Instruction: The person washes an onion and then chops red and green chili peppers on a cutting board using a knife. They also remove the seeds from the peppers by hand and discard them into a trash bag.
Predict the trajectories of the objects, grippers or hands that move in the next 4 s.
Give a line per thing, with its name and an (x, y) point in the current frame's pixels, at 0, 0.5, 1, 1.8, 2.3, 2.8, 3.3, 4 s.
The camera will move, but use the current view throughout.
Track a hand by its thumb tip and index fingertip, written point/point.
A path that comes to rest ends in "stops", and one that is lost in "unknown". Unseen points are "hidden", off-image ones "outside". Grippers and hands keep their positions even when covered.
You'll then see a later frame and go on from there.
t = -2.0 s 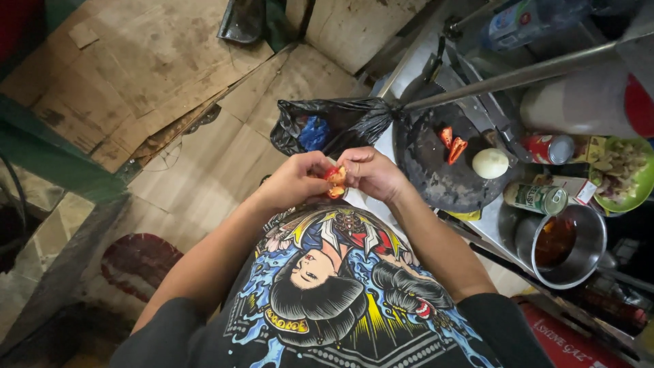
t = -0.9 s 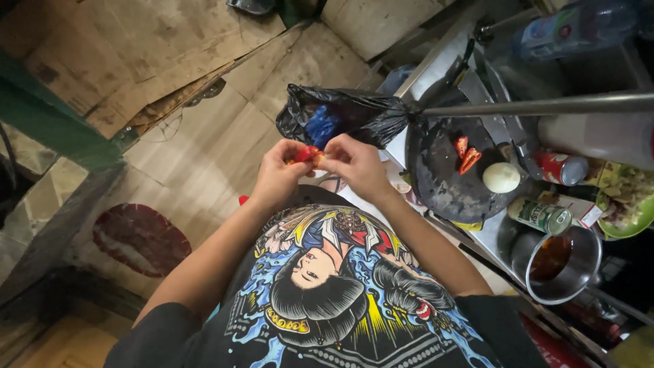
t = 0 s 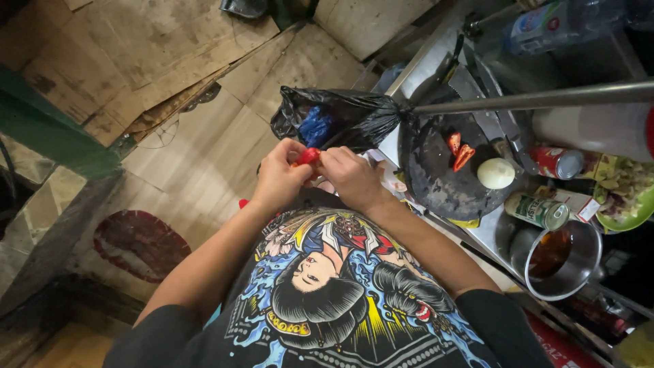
red pepper half: (309, 156) (306, 158) (294, 162) (295, 157) (307, 118) (297, 126) (278, 123) (224, 175)
left hand: (311, 170)/(310, 153) (305, 172)/(307, 155) (299, 176)/(297, 161) (302, 167)/(297, 152) (307, 126)/(309, 116) (299, 139)/(298, 128) (283, 128)/(275, 119) (228, 177)/(223, 172)
right hand: (314, 168)/(322, 162) (315, 166)/(314, 157) (305, 173)/(304, 168) (305, 163)/(308, 156) (313, 127)/(323, 122) (306, 140)/(312, 137) (327, 119)/(332, 115) (318, 134)/(319, 136)

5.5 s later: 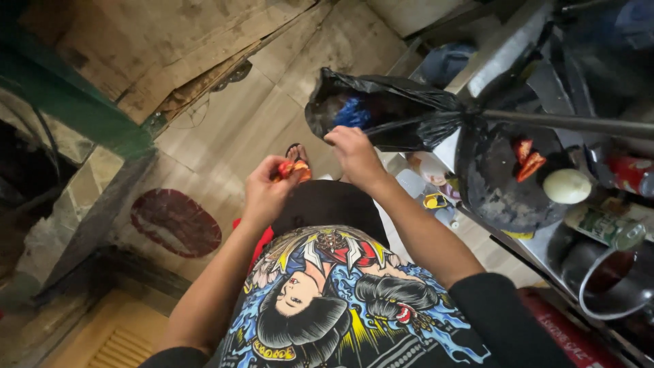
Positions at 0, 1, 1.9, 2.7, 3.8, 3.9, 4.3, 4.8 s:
red pepper half: (293, 170) (379, 150) (375, 136) (373, 139) (414, 118) (406, 121) (430, 143) (509, 185)
black plastic trash bag: (380, 110) (413, 118) (413, 118) (393, 116) (401, 117) (398, 124) (391, 122) (391, 122)
left hand: (301, 172)/(292, 166) (384, 162)/(382, 158) (373, 148)/(373, 141) (369, 147)/(371, 134) (391, 126)/(408, 115) (384, 121)/(401, 108) (422, 146)/(415, 142) (507, 189)/(499, 178)
right hand: (335, 149)/(324, 142) (390, 157)/(392, 142) (384, 139)/(391, 131) (412, 126)/(410, 111) (439, 130)/(442, 113) (440, 138)/(443, 125) (488, 174)/(490, 170) (562, 203)/(600, 186)

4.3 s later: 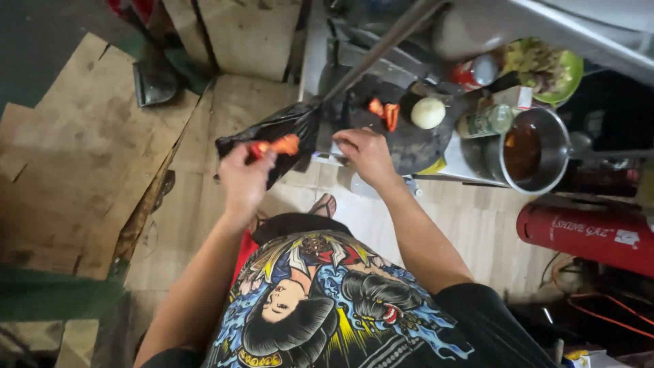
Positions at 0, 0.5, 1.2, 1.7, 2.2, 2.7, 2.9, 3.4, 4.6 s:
red pepper half: (275, 147) (360, 141) (367, 110) (374, 94) stops
green-yellow pepper: hidden hidden hidden hidden (379, 118) (384, 124) (389, 125) (394, 126) (390, 133)
wooden-handled cleaver: (393, 74) (393, 74) hidden hidden (432, 160) (433, 146) (433, 152) (422, 144) (410, 129)
short red pepper piece: (376, 107) (376, 107) (376, 107) (376, 107) (376, 107) (385, 99) (389, 94) stops
red pepper piece: (392, 116) (392, 116) (392, 116) (392, 116) (392, 116) (409, 103) stops
dark red pepper piece: hidden hidden (388, 125) (388, 125) (382, 124) (397, 107) (395, 115) (389, 103) (389, 103)
left hand: (273, 153)/(265, 154) (367, 144)/(359, 139) (377, 114)/(374, 100) (388, 100)/(378, 84) (384, 119)/(373, 105) (383, 129)/(377, 115) (384, 130)/(380, 116) (386, 125)/(390, 116) (377, 139)/(385, 122)
right hand: (336, 143)/(336, 139) (426, 128)/(434, 100) (428, 95)/(420, 72) (469, 104)/(470, 85) (464, 191)/(461, 179) (458, 179)/(457, 170) (455, 184)/(456, 174) (446, 172)/(453, 159) (405, 141)/(403, 123)

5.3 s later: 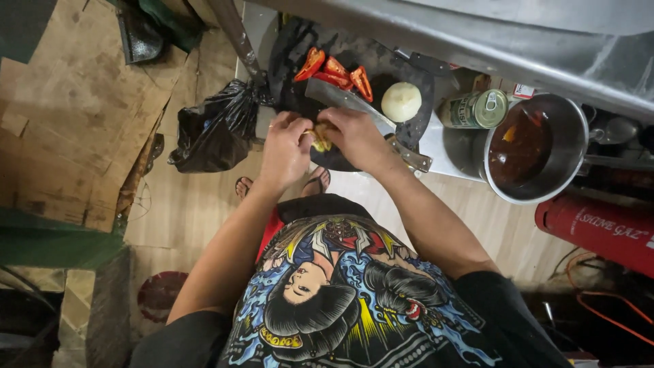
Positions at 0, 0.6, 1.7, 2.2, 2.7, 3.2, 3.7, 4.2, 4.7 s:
green-yellow pepper: (319, 138) (301, 130) (243, 167) (191, 162) (139, 168) (115, 165) (132, 149) (174, 155) (177, 142)
long black-handled knife: (402, 53) hidden (384, 42) (286, 201) (235, 212) (207, 218) (207, 214) (237, 214) (237, 191)
left hand: (309, 134)/(311, 127) (297, 130)/(294, 124) (218, 142)/(250, 145) (134, 138)/(204, 136) (83, 144)/(164, 147) (46, 133)/(136, 143) (92, 115)/(148, 123) (175, 131)/(177, 120) (156, 105)/(172, 106)
right hand: (320, 132)/(315, 118) (335, 130)/(336, 126) (427, 81)/(416, 52) (348, 229)/(336, 203) (310, 238)/(298, 212) (287, 241)/(275, 215) (282, 237)/(271, 211) (303, 237)/(291, 211) (299, 219)/(289, 193)

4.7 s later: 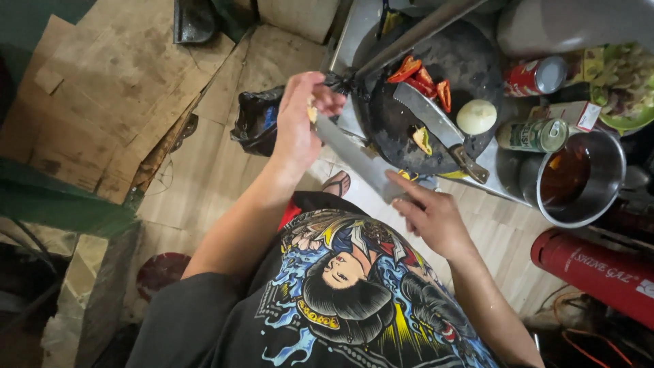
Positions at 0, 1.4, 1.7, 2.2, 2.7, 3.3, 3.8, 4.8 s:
green-yellow pepper: (312, 112) (272, 113) (268, 113) (263, 116) (260, 127) (249, 119) (248, 115) (242, 119)
long black-handled knife: (363, 164) (325, 169) (319, 173) (322, 169) (320, 170) (309, 157) (308, 147) (300, 155)
left hand: (305, 77)/(318, 80) (258, 96)/(280, 102) (255, 100)/(274, 106) (240, 98)/(267, 105) (239, 109)/(260, 118) (230, 110)/(245, 115) (244, 117)/(246, 111) (242, 124)/(246, 119)
right hand: (397, 201)/(391, 177) (374, 219)/(359, 192) (369, 225)/(355, 198) (379, 215)/(359, 193) (378, 204)/(352, 186) (352, 187)/(331, 168) (360, 175)/(336, 160) (339, 187)/(326, 167)

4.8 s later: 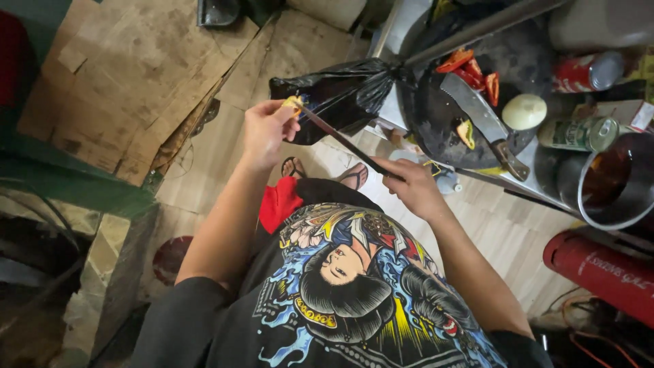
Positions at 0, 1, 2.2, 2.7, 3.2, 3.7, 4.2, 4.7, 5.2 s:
green-yellow pepper: (292, 105) hidden (271, 114) (310, 88) (293, 84) (293, 96) (291, 80) (291, 85) (292, 87)
long black-handled knife: (348, 145) (252, 117) (278, 85) (351, 101) (357, 134) (346, 130) (372, 132) (351, 105) (347, 122)
left hand: (292, 111)/(295, 105) (293, 141)/(297, 139) (275, 114)/(273, 102) (297, 98)/(298, 87) (292, 87)/(293, 76) (287, 102)/(294, 88) (290, 84)/(292, 71) (294, 96)/(285, 74) (292, 89)/(281, 75)
right hand: (387, 179)/(375, 158) (295, 144)/(297, 135) (311, 113)/(312, 103) (371, 136)/(375, 136) (388, 166)/(383, 145) (384, 161)/(371, 140) (401, 173)/(395, 149) (388, 165)/(381, 146) (385, 164)/(375, 150)

